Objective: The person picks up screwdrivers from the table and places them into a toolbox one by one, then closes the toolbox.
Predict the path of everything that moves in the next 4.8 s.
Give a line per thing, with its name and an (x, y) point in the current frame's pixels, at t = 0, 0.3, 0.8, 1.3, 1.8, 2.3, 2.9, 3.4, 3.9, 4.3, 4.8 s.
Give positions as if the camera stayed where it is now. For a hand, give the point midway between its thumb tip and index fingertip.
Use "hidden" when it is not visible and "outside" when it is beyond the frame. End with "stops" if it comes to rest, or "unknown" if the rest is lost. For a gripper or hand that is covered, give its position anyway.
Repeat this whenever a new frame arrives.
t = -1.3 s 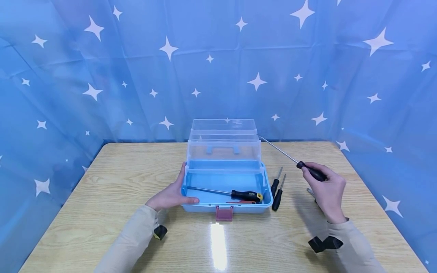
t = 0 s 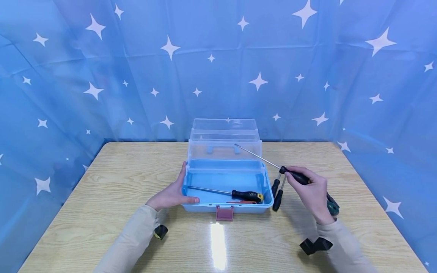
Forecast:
long screwdriver with black and yellow handle: (275, 166) (269, 168) (262, 172) (252, 180) (241, 183) (235, 183) (230, 184) (226, 183) stops
right hand: (294, 172) (289, 174) (283, 177) (274, 185) (262, 187) (254, 185) (247, 186) (260, 182) (274, 184) (284, 184) (292, 187)

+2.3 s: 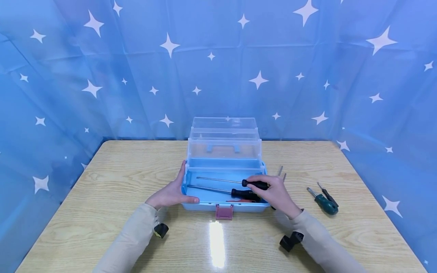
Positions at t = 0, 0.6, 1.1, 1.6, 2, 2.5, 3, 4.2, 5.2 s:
right hand: (253, 184) (247, 185) (260, 181) (274, 183) (283, 183) (291, 186) (296, 187) (310, 188) (320, 198)

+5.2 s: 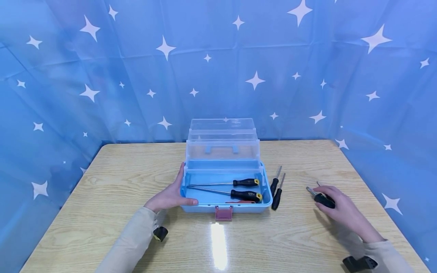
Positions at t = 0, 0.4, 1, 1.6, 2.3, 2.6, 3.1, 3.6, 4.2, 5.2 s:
stubby green screwdriver: (322, 199) (322, 200) (323, 200) (320, 197) (317, 193) (315, 192) (311, 190) (307, 188) (303, 186) (295, 183)
right hand: (320, 197) (327, 200) (327, 202) (325, 198) (322, 194) (320, 193) (317, 191) (314, 189) (309, 187) (301, 184)

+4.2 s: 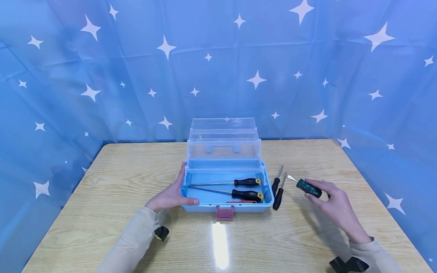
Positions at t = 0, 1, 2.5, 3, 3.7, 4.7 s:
stubby green screwdriver: (305, 186) (297, 183) (265, 186) (256, 186) (249, 186) (247, 181)
right hand: (311, 187) (303, 184) (273, 187) (263, 187) (255, 186) (282, 184)

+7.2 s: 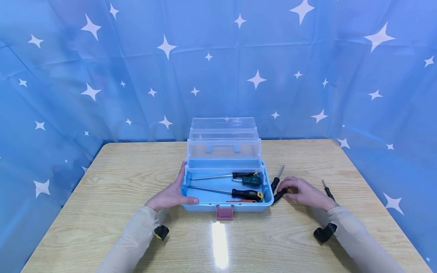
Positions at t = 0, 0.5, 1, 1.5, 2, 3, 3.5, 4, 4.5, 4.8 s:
small black screwdriver: (284, 191) (287, 192) (290, 193) (292, 194) (292, 187) (287, 176) (281, 168) (271, 164) (265, 160) (259, 157)
right hand: (286, 194) (288, 196) (292, 194) (294, 194) (294, 186) (291, 176) (283, 169) (273, 164) (266, 161) (261, 158)

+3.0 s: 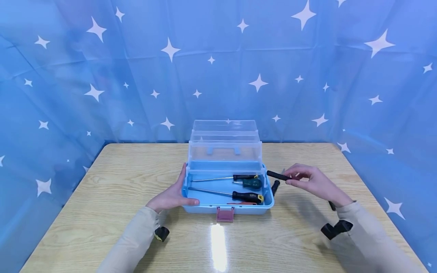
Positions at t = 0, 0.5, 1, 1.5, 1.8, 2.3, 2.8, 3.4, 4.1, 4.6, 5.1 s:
small black screwdriver: (288, 178) (282, 171) (272, 166) (266, 162) (260, 159) (254, 154) (242, 154) (229, 156) (213, 162) (213, 167) (213, 167)
right hand: (291, 179) (284, 171) (274, 167) (267, 163) (262, 160) (255, 155) (244, 156) (230, 158) (215, 164) (219, 161) (236, 164)

